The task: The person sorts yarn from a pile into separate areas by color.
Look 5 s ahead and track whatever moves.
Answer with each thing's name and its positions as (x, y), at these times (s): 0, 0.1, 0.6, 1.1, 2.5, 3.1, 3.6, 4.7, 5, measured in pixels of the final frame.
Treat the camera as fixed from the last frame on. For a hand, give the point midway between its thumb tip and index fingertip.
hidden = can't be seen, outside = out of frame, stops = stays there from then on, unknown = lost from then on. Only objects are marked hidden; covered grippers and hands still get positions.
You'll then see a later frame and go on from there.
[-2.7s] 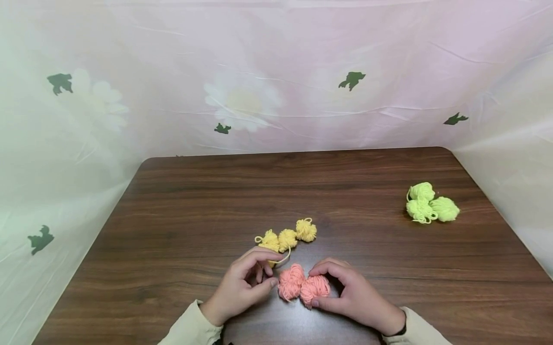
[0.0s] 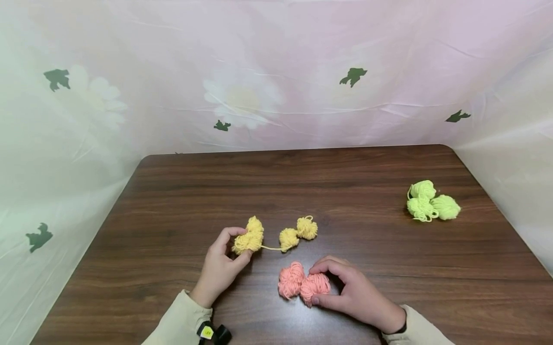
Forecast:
large yellow yarn bundle: (249, 237) (246, 235) (233, 227) (218, 222) (190, 218) stops
left hand: (251, 245) (248, 242) (235, 233) (220, 225) (185, 219) (182, 215) (201, 219) (245, 229) (250, 230)

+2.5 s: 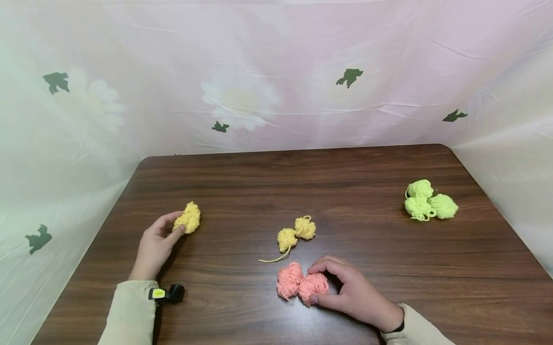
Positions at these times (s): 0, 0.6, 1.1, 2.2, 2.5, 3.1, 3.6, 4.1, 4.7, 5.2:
left hand: (184, 220) (181, 216) (200, 220) (243, 229) (248, 230) (264, 232) (279, 233) (284, 235) (291, 238) (289, 239)

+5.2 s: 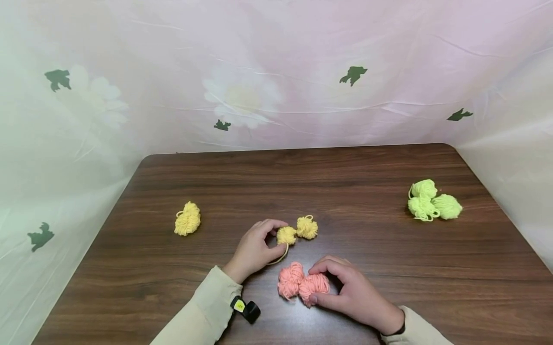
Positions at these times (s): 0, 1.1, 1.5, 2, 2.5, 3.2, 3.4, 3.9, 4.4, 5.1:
small yellow yarn ball with long tail: (287, 236) (282, 236) (274, 227) (247, 207) (221, 195) (190, 190) (188, 190) (167, 192) (145, 193) (138, 195)
left hand: (291, 238) (285, 240) (276, 230) (250, 209) (222, 197) (190, 190) (187, 190) (165, 192) (144, 194) (137, 197)

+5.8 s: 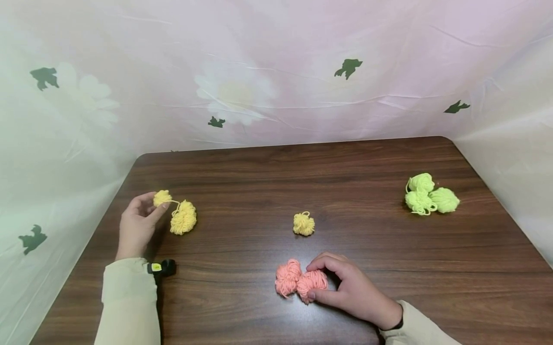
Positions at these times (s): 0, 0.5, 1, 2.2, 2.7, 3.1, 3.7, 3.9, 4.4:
small yellow yarn ball with long tail: (162, 198) (174, 205) (179, 206) stops
left hand: (161, 199) (173, 204) (172, 203) (199, 191) (235, 204) (252, 212) (271, 223) (275, 223) (285, 225)

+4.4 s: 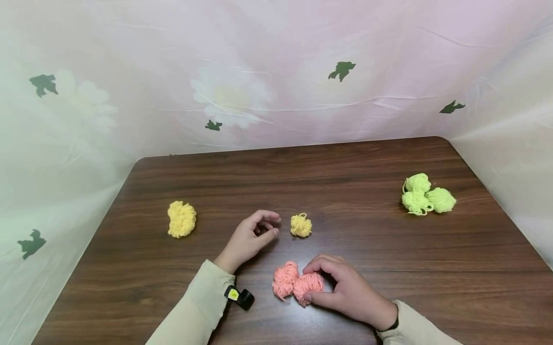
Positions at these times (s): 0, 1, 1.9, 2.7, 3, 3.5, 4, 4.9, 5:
small yellow yarn ball with loop: (301, 225) (301, 225) (292, 223) (243, 194) (219, 188) (199, 190) (196, 195) (194, 200) (194, 200)
left hand: (282, 226) (306, 225) (293, 223) (240, 195) (216, 189) (195, 189) (192, 194) (190, 198) (189, 199)

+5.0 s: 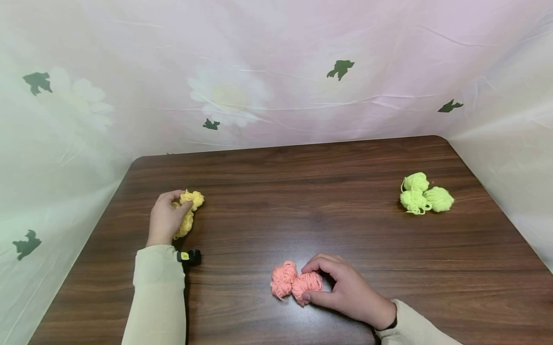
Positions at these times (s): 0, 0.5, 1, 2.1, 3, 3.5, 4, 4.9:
left hand: (187, 199) (186, 198) (187, 195) (233, 198) (275, 232) (287, 253) (292, 276) (299, 286)

